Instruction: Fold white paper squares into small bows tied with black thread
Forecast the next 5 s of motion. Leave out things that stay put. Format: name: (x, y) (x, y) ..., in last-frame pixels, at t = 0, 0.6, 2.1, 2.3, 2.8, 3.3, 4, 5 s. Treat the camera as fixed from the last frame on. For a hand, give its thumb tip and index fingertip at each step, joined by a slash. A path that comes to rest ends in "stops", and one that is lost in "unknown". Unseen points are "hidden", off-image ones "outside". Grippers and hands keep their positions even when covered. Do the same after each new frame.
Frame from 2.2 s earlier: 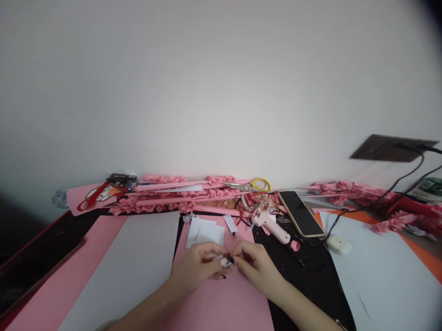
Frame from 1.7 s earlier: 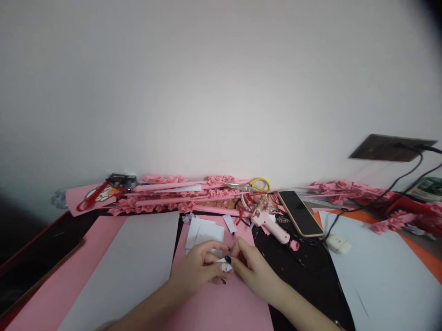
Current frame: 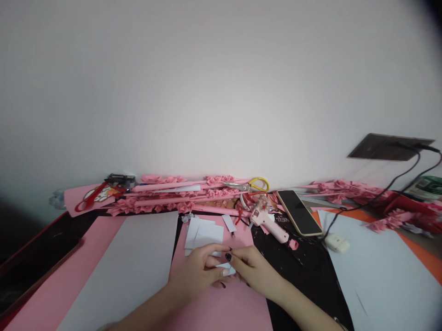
small folded white paper: (227, 268) (226, 269) (224, 266) (223, 265) (224, 264) (223, 251) (226, 257) (222, 254)
left hand: (230, 269)/(231, 251) (230, 271)/(230, 250) (229, 272)/(229, 246) (229, 269)/(227, 244) (229, 267)/(227, 243) (226, 252)/(233, 270) (229, 258)/(228, 270) (225, 251)/(229, 256)
right hand: (227, 255)/(238, 279) (228, 255)/(233, 276) (228, 258)/(235, 275) (228, 258)/(233, 274) (231, 258)/(234, 275) (229, 253)/(228, 272) (233, 253)/(222, 253) (237, 260)/(220, 253)

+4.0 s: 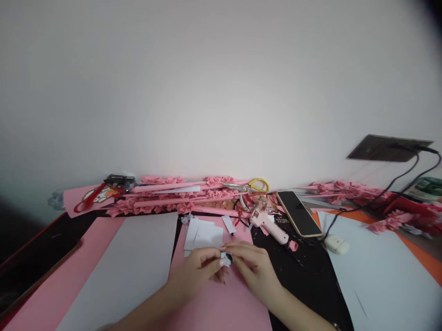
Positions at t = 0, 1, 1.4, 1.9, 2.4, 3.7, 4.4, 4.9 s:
small folded white paper: (225, 258) (221, 255) (223, 256) (227, 266) (226, 265) (226, 268) (224, 255) (227, 255)
left hand: (229, 259)/(227, 271) (224, 252)/(229, 257) (226, 256)/(230, 263) (230, 266)/(228, 279) (231, 269)/(227, 275) (233, 274)/(228, 280) (226, 257)/(227, 262) (225, 257)/(229, 256)
right hand: (233, 254)/(222, 254) (236, 261)/(220, 254) (237, 260)/(223, 252) (231, 259)/(238, 272) (231, 258)/(234, 272) (227, 261)/(231, 280) (230, 256)/(235, 276) (232, 250)/(232, 270)

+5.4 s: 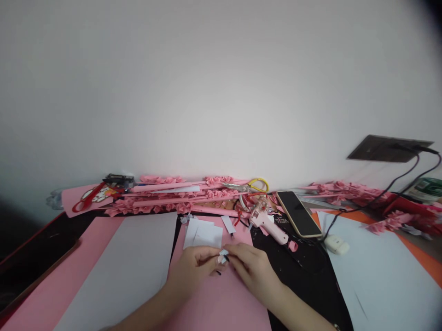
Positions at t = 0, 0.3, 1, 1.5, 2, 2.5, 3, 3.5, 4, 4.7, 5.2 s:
small folded white paper: (223, 256) (223, 256) (224, 256) (224, 255) (222, 258) (220, 255) (221, 256) (225, 265) (226, 272) (226, 259) (224, 256)
left hand: (224, 257)/(230, 252) (224, 255)/(230, 251) (223, 255)/(230, 252) (224, 255)/(229, 253) (226, 257)/(231, 256) (222, 250)/(227, 254) (224, 252)/(227, 254) (229, 265)/(228, 269) (231, 276)/(228, 277) (224, 259)/(224, 259) (223, 256)/(229, 251)
right hand: (232, 258)/(222, 251) (233, 255)/(221, 247) (234, 254)/(222, 248) (235, 255)/(223, 251) (234, 256)/(225, 256) (236, 267)/(222, 253) (236, 268)/(221, 253) (232, 256)/(232, 264) (227, 262)/(236, 278) (232, 255)/(240, 271) (233, 264)/(235, 274)

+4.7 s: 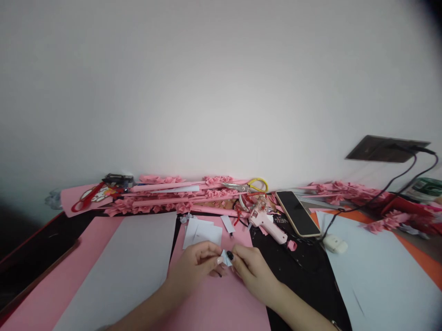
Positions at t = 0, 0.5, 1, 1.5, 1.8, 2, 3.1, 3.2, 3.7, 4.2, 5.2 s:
small folded white paper: (225, 258) (223, 256) (223, 256) (222, 259) (223, 260) (224, 254) (224, 264) (224, 264) (224, 266) (224, 263) (225, 268)
left hand: (224, 258)/(224, 258) (222, 255)/(229, 250) (223, 258)/(231, 253) (218, 260)/(221, 260) (217, 259)/(222, 263) (222, 259)/(225, 254) (226, 259)/(221, 284) (225, 260)/(221, 284) (225, 260)/(221, 287) (226, 262)/(223, 282) (223, 261)/(218, 288)
right hand: (231, 254)/(239, 270) (233, 263)/(234, 273) (232, 265)/(235, 275) (230, 268)/(233, 279) (230, 270)/(233, 279) (233, 261)/(234, 272) (228, 262)/(231, 278) (228, 262)/(231, 278) (227, 263)/(230, 279) (229, 260)/(230, 277) (225, 279)/(236, 282)

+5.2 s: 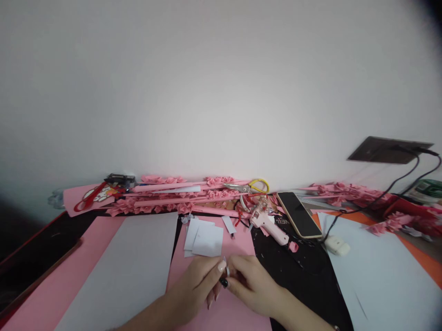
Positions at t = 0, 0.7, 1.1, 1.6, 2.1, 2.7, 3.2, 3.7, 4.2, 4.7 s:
small folded white paper: (227, 268) (224, 255) (223, 256) (223, 257) (226, 254) (225, 257) (221, 255) (221, 255) (225, 261) (228, 270)
left hand: (225, 262)/(219, 288) (223, 255)/(228, 269) (220, 259)/(222, 276) (219, 261)/(218, 280) (221, 260)/(223, 276) (228, 258)/(234, 264) (223, 249)/(230, 254) (224, 250)/(230, 255) (228, 258)/(232, 264) (233, 266)/(233, 275)
right hand: (226, 280)/(237, 283) (232, 255)/(235, 273) (232, 260)/(222, 247) (233, 262)/(221, 251) (236, 255)/(224, 248) (234, 255)/(226, 254) (234, 265)/(222, 250) (235, 267)/(220, 249) (232, 252)/(231, 260) (231, 257)/(238, 279)

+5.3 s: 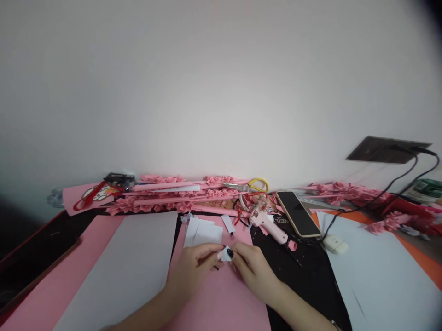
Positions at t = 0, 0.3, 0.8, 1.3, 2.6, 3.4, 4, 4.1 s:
small folded white paper: (225, 255) (225, 253) (223, 255) (224, 256) (224, 256) (223, 263) stops
left hand: (221, 254)/(228, 249) (219, 253)/(227, 246) (220, 256)/(228, 246) (218, 259)/(226, 251) (216, 243)/(223, 267) (224, 254)/(218, 280) stops
right hand: (233, 253)/(235, 269) (233, 255)/(230, 267) (232, 260)/(229, 269) (231, 259)/(228, 268) (231, 257)/(231, 269) (227, 260)/(227, 274) stops

